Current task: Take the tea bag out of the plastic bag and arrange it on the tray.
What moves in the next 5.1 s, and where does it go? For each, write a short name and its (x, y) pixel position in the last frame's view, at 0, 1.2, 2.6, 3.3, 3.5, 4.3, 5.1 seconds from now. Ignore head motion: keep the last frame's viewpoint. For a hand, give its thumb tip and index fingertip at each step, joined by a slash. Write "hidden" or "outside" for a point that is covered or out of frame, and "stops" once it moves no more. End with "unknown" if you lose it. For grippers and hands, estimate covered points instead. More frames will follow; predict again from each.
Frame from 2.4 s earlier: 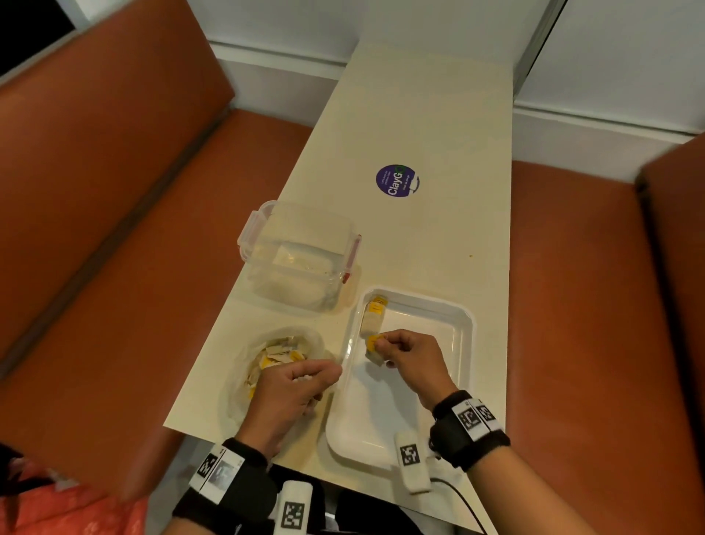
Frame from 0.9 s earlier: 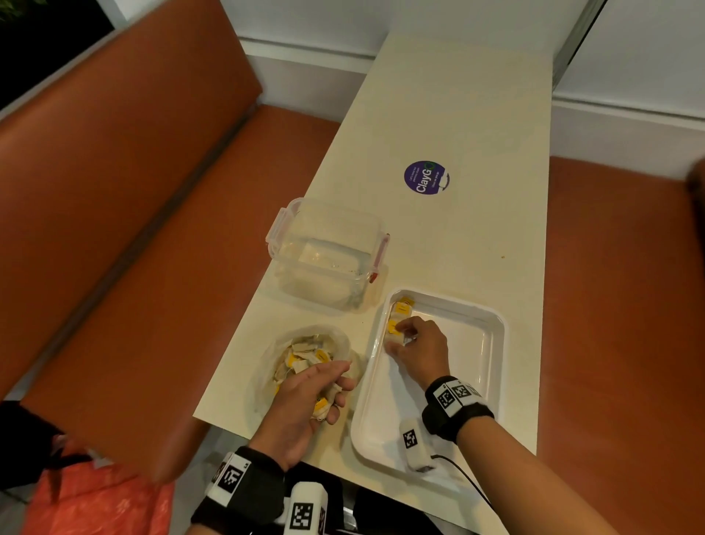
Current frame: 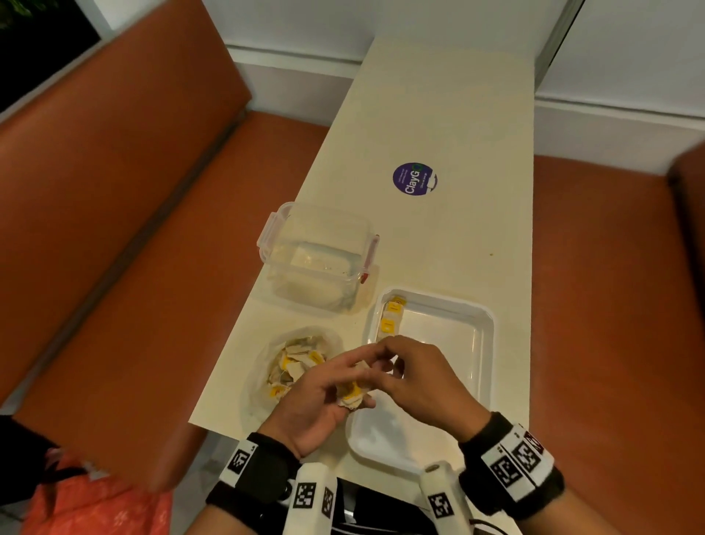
tea bag with yellow tag: (351, 394) (388, 351) hidden (383, 337) stops
tea bag with yellow tag: hidden (325, 387) (336, 380) (364, 380) (373, 381) (378, 357) (379, 350)
left hand: (364, 365)/(381, 349) (325, 349)/(342, 358) (305, 329)/(345, 338) (360, 377)/(368, 387) (369, 379)/(375, 384) (302, 371)/(284, 361) (311, 356)/(308, 352)
right hand: (361, 371)/(364, 363) (382, 353)/(391, 363) (337, 416)/(335, 373) (371, 368)/(365, 368) (374, 379)/(374, 376) (386, 356)/(385, 351) (389, 341)/(397, 334)

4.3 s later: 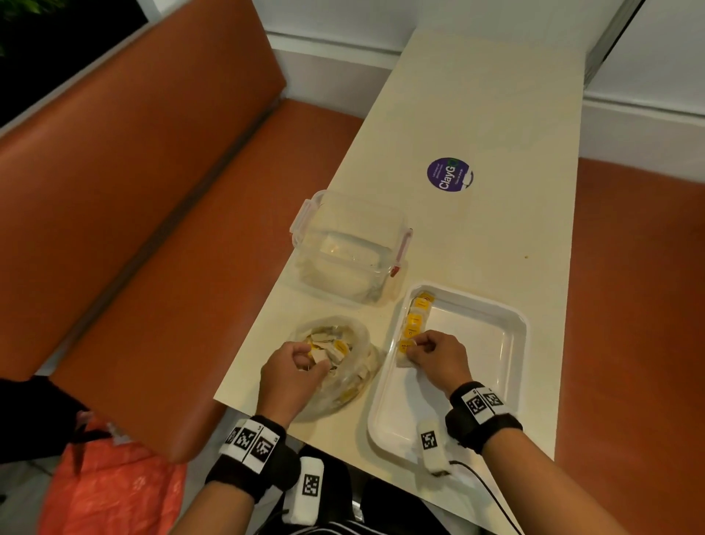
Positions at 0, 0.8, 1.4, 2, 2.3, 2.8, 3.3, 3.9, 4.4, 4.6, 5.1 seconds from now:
tea bag with yellow tag: hidden hidden (326, 353) (327, 340) (323, 350) (356, 383) (416, 383) (402, 363) (403, 358) (404, 358) hidden
tea bag with yellow tag: hidden hidden hidden hidden hidden hidden (343, 381) (341, 377) (349, 374) (353, 369) (381, 380)
plain white tea bag: hidden hidden hidden hidden hidden hidden (339, 398) (338, 400) (345, 395) (362, 388) (386, 402)
left hand: (328, 359)/(311, 347) (339, 345)/(336, 340) (316, 369)/(319, 365) (318, 329)/(334, 326) (315, 320)/(340, 333) (343, 328)/(350, 358) (344, 343)/(354, 365) (344, 346)/(355, 368) (350, 343)/(362, 365) (354, 346)/(372, 358) (380, 354)/(398, 359)
right hand: (411, 352)/(410, 346) (417, 337)/(425, 330) (319, 387)/(306, 329) (319, 357)/(332, 335) (331, 351)/(335, 342) (346, 388)/(354, 367) (415, 382)/(420, 381) (402, 359)/(404, 357) (404, 356)/(407, 351) (406, 340)/(411, 334) (374, 383)/(376, 363)

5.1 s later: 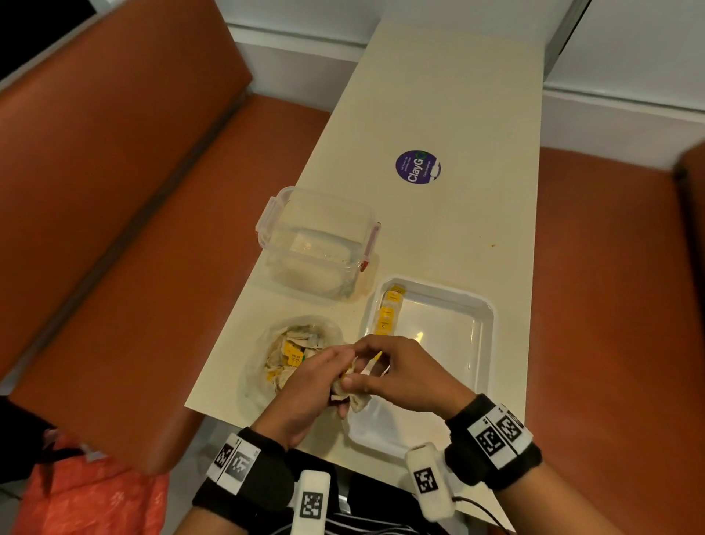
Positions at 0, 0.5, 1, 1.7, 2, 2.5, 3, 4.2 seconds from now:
tea bag with yellow tag: (350, 376) (362, 365) (372, 355) (371, 363) (372, 360) (371, 364) (372, 359) (372, 356)
plain white tea bag: (357, 398) (355, 408) (374, 410) hidden hidden hidden (385, 408) (384, 386)
left hand: (349, 350)/(368, 354) (351, 377)/(354, 375) (367, 375)/(367, 374) (364, 406)/(370, 406) (377, 409)/(381, 404) (379, 407)/(386, 395) (380, 404)/(378, 409) (364, 388)/(366, 386)
right hand: (343, 380)/(345, 360) (374, 364)/(364, 349) (380, 352)/(377, 349) (376, 363)/(372, 360) (376, 360)/(378, 356) (375, 370)/(381, 364) (371, 364)/(383, 353) (385, 382)/(385, 378)

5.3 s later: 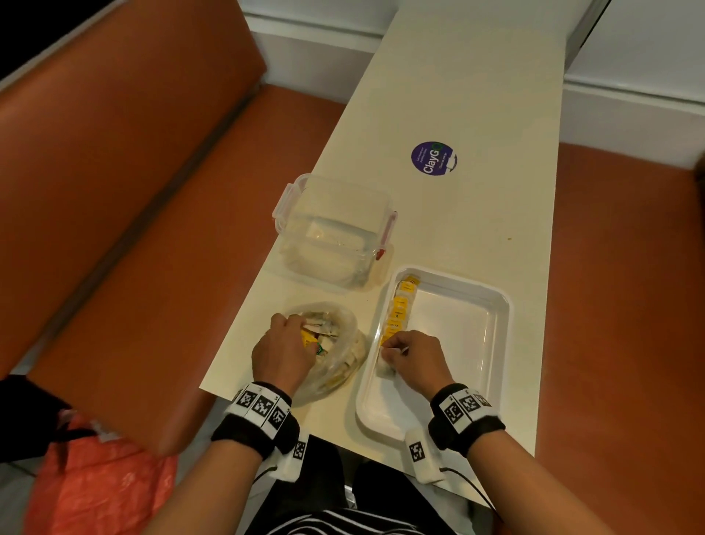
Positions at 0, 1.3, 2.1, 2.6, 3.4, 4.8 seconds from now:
handful of tea bags: (310, 338) (299, 340) (289, 356) (294, 357) (323, 348) (325, 373)
left hand: (315, 340)/(303, 319) (294, 332)/(314, 333) (289, 334)/(304, 343) (280, 327)/(299, 336) (330, 330)/(355, 326) (335, 321)/(371, 328)
right hand: (386, 349)/(385, 349) (384, 343)/(386, 344) (289, 385)/(290, 309) (299, 363)/(301, 337) (323, 372)/(320, 369) (335, 349)/(334, 337)

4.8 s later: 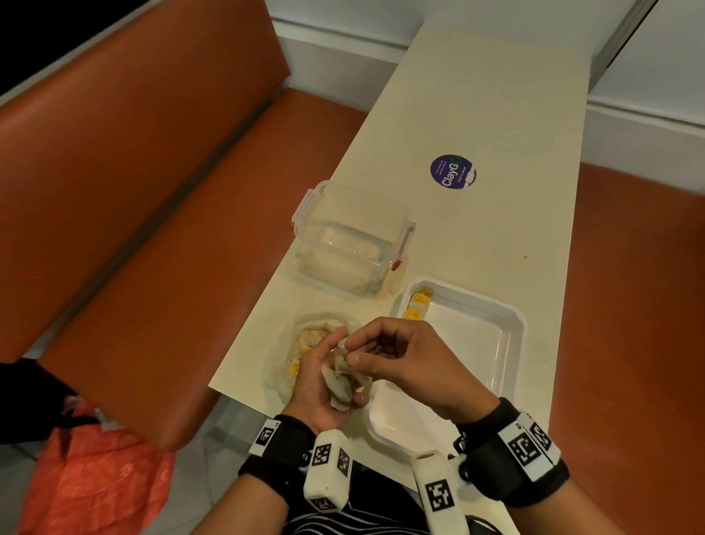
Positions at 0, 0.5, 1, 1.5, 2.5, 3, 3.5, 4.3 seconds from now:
tea bag with string and yellow tag: (343, 359) (363, 359) (395, 357) (424, 338) (449, 333) (452, 365) (442, 388) (441, 390)
handful of tea bags: (337, 382) (342, 381) (339, 368) (335, 375) (385, 376) (377, 365) (368, 354) (388, 336)
left hand: (350, 329)/(385, 339) (352, 332)/(372, 341) (353, 327)/(360, 335) (352, 338)/(362, 355) (423, 340)/(429, 338) (436, 359)/(434, 363) (402, 334)/(403, 343) (435, 345)/(427, 331)
right hand: (352, 360)/(351, 347) (362, 336)/(355, 325) (387, 325)/(384, 311) (424, 305)/(415, 289) (452, 346)/(442, 298) (453, 350)/(451, 325) (451, 386)/(442, 356) (444, 386)/(439, 372)

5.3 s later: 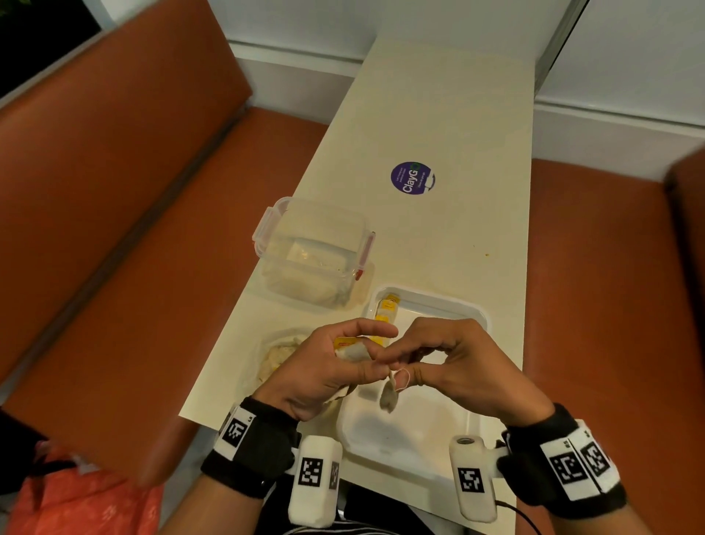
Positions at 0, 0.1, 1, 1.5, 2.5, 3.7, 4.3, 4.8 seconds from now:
tea bag with string and yellow tag: (389, 394) (387, 392) (375, 379) (374, 386) (382, 380) (367, 419) (363, 394) (364, 393)
handful of tea bags: (351, 350) (354, 349) hidden hidden hidden hidden (312, 395) (315, 389)
left hand: (390, 371)/(395, 333) (394, 370)/(392, 333) (376, 358)/(377, 366) (365, 367)/(368, 373) (373, 362)/(376, 371) (341, 362)/(347, 377) (316, 348)/(329, 369) (319, 343)/(339, 366)
right hand: (393, 381)/(384, 353) (392, 378)/(384, 357) (391, 394)/(388, 358) (384, 390)/(384, 365) (388, 382)/(393, 367) (367, 418)/(369, 409) (364, 389)/(369, 384) (364, 388)/(376, 373)

